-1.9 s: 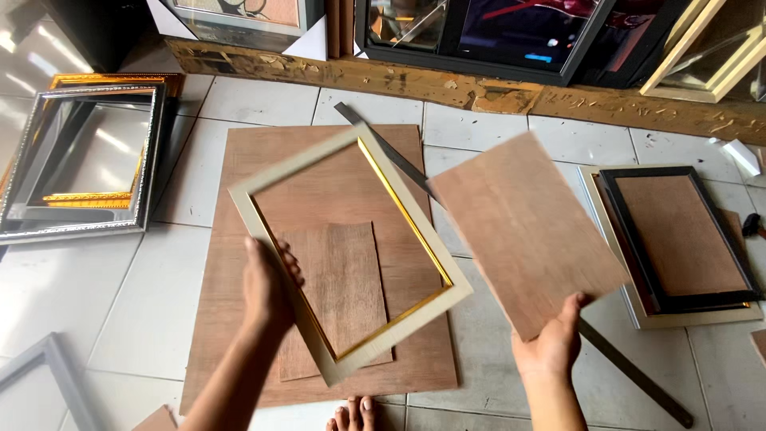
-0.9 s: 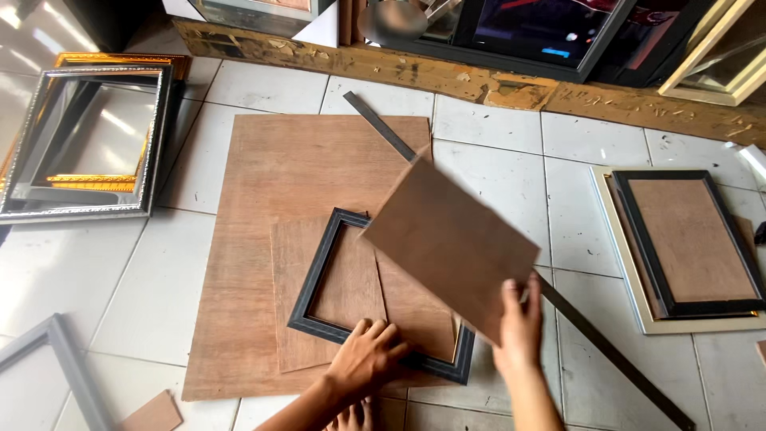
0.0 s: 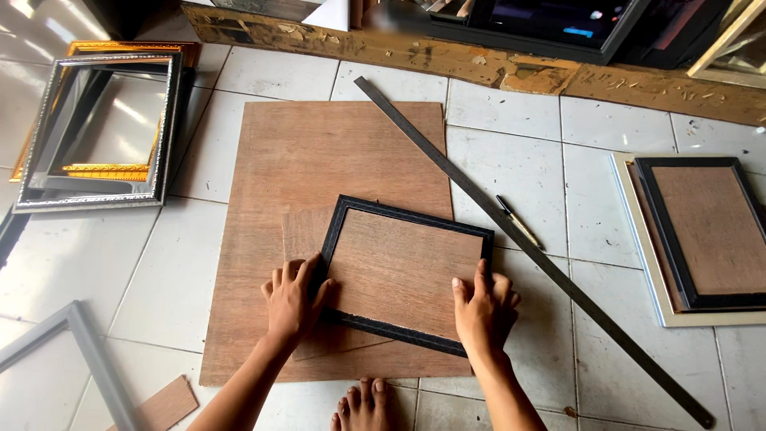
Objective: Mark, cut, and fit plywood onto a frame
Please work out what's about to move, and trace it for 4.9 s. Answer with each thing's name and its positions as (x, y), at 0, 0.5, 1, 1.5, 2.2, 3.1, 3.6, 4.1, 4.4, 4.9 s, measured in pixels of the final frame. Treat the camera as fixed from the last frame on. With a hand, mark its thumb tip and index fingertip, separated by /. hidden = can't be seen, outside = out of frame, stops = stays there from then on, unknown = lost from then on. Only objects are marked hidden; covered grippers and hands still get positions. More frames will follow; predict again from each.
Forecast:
cream and gold picture frame with black back: (405, 274) (416, 275) (417, 262) (408, 229) (489, 228) (760, 217) (703, 226) stops
small plywood backing panel: (405, 274) (415, 274) (416, 261) (407, 228) (485, 228) (759, 218) (707, 223) stops
small plywood backing panel: (304, 233) (304, 233) (304, 233) (304, 233) (304, 233) (304, 233) (351, 280) (364, 285) (401, 271) (492, 240)
gray picture frame: (54, 381) (54, 381) (54, 381) (54, 381) (54, 381) (54, 381) (54, 381) (54, 381) (54, 381) (221, 293)
left hand: (331, 282)/(318, 256) (342, 277)/(321, 261) (350, 260)/(343, 258) (341, 241)/(331, 238) (360, 218)/(374, 237) (417, 350)/(413, 351) (426, 383)/(427, 349) (309, 312)/(290, 309) (161, 337)/(122, 342) (273, 291)/(270, 264)
right hand: (457, 282)/(481, 263) (464, 281)/(485, 270) (469, 280)/(491, 266) (467, 288)/(483, 281) (565, 277)/(552, 306) outside/(745, 305) (521, 315)/(520, 310) (400, 331)/(403, 321) (464, 315)/(446, 295) (560, 283)/(530, 269)

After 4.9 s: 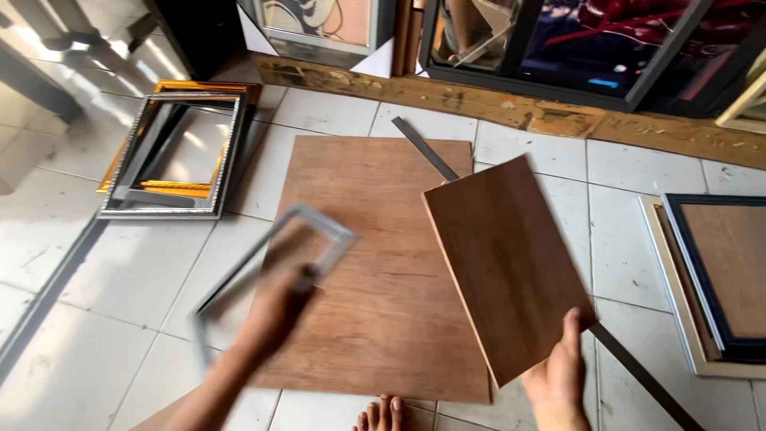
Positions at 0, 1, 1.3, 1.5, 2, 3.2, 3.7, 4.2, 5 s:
small plywood backing panel: (509, 266) (406, 294) (404, 291) (407, 290) (416, 288) (429, 307) (438, 307) (437, 309) (428, 305)
gray picture frame: (269, 287) (404, 293) (402, 289) (406, 288) (416, 287) (430, 305) (441, 305) (441, 306) (435, 301)
left hand: (307, 296)/(306, 273) (331, 303)/(332, 286) (334, 302)/(332, 284) (334, 302)/(332, 283) (354, 306)/(347, 291) (342, 331)/(342, 294) (346, 307)/(336, 311) (363, 281)/(344, 297) (361, 245)/(355, 259)
right hand: (572, 309)/(545, 296) (457, 270)/(474, 272) (458, 272)/(487, 261) (475, 284)/(505, 276) (471, 328)/(503, 318) (511, 299)/(511, 292) (523, 293)/(521, 290) (523, 294)/(524, 287) (494, 297)/(487, 298)

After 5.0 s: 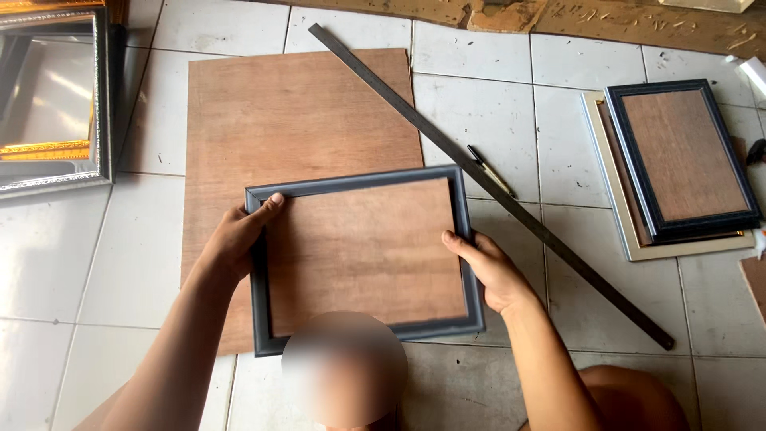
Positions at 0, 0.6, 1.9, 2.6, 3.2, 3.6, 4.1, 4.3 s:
small plywood backing panel: (364, 257) (370, 233) (357, 226) (355, 213) (368, 216) (373, 268) (372, 268) (374, 276)
gray picture frame: (364, 257) (369, 233) (357, 226) (355, 213) (368, 216) (374, 268) (373, 268) (375, 276)
left hand: (287, 192)/(283, 209) (289, 195)/(288, 195) (298, 225)/(281, 210) (298, 212)/(278, 205) (314, 234)/(290, 230) (304, 254)/(292, 217) (307, 254)/(297, 231) (313, 231)/(301, 248)
right hand: (444, 227)/(438, 228) (445, 229)/(450, 223) (437, 267)/(447, 236) (426, 256)/(439, 235) (437, 250)/(452, 240) (462, 232)/(460, 227) (455, 226)/(459, 223) (456, 229)/(464, 222)

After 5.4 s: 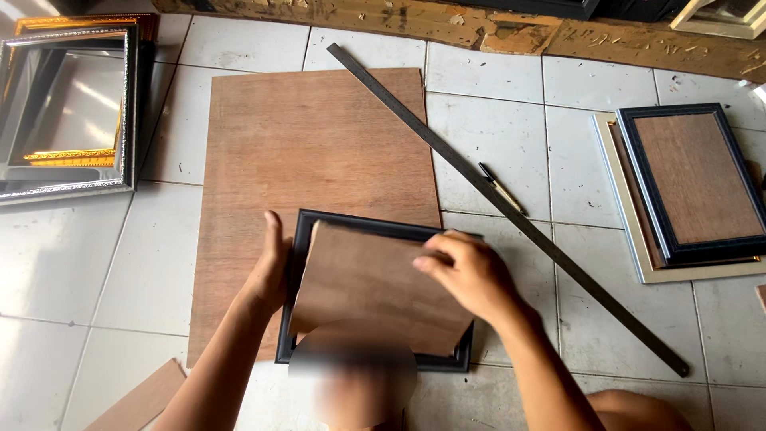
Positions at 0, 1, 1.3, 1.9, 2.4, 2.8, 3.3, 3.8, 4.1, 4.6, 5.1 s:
small plywood backing panel: (377, 287) (341, 235) (326, 220) (326, 226) (340, 234) (336, 244) (330, 247) stops
gray picture frame: (377, 291) (165, 298) stops
black and cream pen: (503, 189) (503, 189) (497, 180) (513, 178) (524, 176) stops
small cutter blade: hidden hidden hidden (496, 172) (479, 216) (430, 244) (422, 241) stops
left hand: (278, 212)/(325, 240) (333, 202)/(308, 186) (343, 185)/(323, 171) (345, 196)/(329, 183) (364, 224)/(349, 212) (363, 226)/(349, 212) (364, 226)/(352, 215) (367, 229)/(358, 219) (363, 229)/(352, 218) (366, 229)/(356, 217) (362, 227)/(349, 218)
right hand: (419, 263)/(426, 258) (362, 291)/(366, 286) (492, 205)/(491, 198) (503, 178)/(498, 164) (464, 213)/(464, 206) (422, 243)/(425, 239) (420, 241)/(421, 241) (419, 239)/(417, 244) (417, 242)/(415, 245) (422, 242)/(417, 247) (417, 247)/(415, 247)

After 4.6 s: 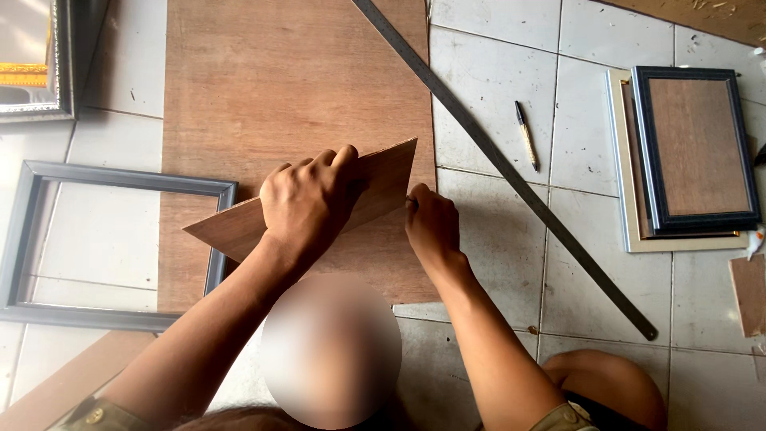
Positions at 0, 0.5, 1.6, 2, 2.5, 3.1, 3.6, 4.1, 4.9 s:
small plywood backing panel: (311, 206) (309, 205) (309, 192) (338, 223) (353, 207) (395, 181) (384, 193) (357, 237) (362, 240)
gray picture frame: (120, 248) (120, 248) (120, 248) (120, 248) (120, 248) (201, 213) (213, 153) stops
small cutter blade: (410, 201) (409, 203) hidden hidden hidden hidden (457, 208) stops
left hand: (356, 186)/(345, 171) (352, 183)/(337, 172) (328, 154)/(310, 141) (335, 185)/(304, 187) (268, 171)/(263, 179) (315, 232)/(303, 211) (294, 220)/(286, 187) (391, 210)/(389, 155) (415, 184)/(394, 161)
right hand: (414, 203)/(408, 207) (408, 207)/(406, 206) (445, 198)/(454, 203) (440, 214)/(444, 208) (405, 237)/(415, 219) (455, 227)/(459, 208) (447, 229)/(448, 211) (448, 230)/(443, 221) (453, 212)/(459, 201)

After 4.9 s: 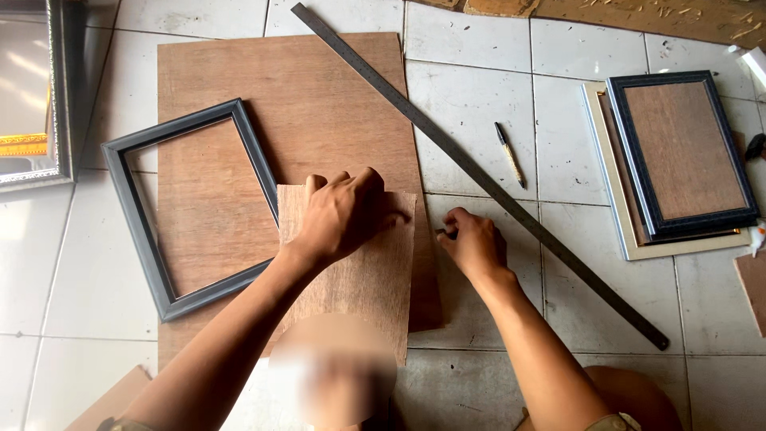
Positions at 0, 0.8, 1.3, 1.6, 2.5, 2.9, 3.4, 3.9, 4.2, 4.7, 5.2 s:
small plywood backing panel: (349, 278) (359, 333) (356, 335) (356, 335) (357, 339) (365, 346) (356, 346) (387, 298) (370, 209) (357, 199) (358, 204)
small cutter blade: (443, 231) (400, 232) (386, 226) (375, 213) (408, 212) (409, 228) (414, 259) (426, 241) (436, 227) (422, 218) (413, 214)
left hand: (396, 218)/(375, 198) (371, 206)/(369, 243) (366, 208)/(365, 247) (364, 207)/(365, 245) (373, 215)/(372, 250) (378, 220)/(376, 252) (411, 374)/(407, 296) (420, 401)/(439, 309) (403, 173)/(380, 172) (382, 148)/(366, 153) (380, 154)/(364, 158)
right hand: (443, 238)/(447, 226) (402, 229)/(404, 231) (394, 225)/(390, 229) (384, 215)/(379, 223) (412, 219)/(413, 200) (414, 227)/(418, 215) (417, 263)/(414, 264) (422, 237)/(431, 238) (434, 226)/(438, 224) (418, 216)/(418, 211) (414, 212)/(412, 209)

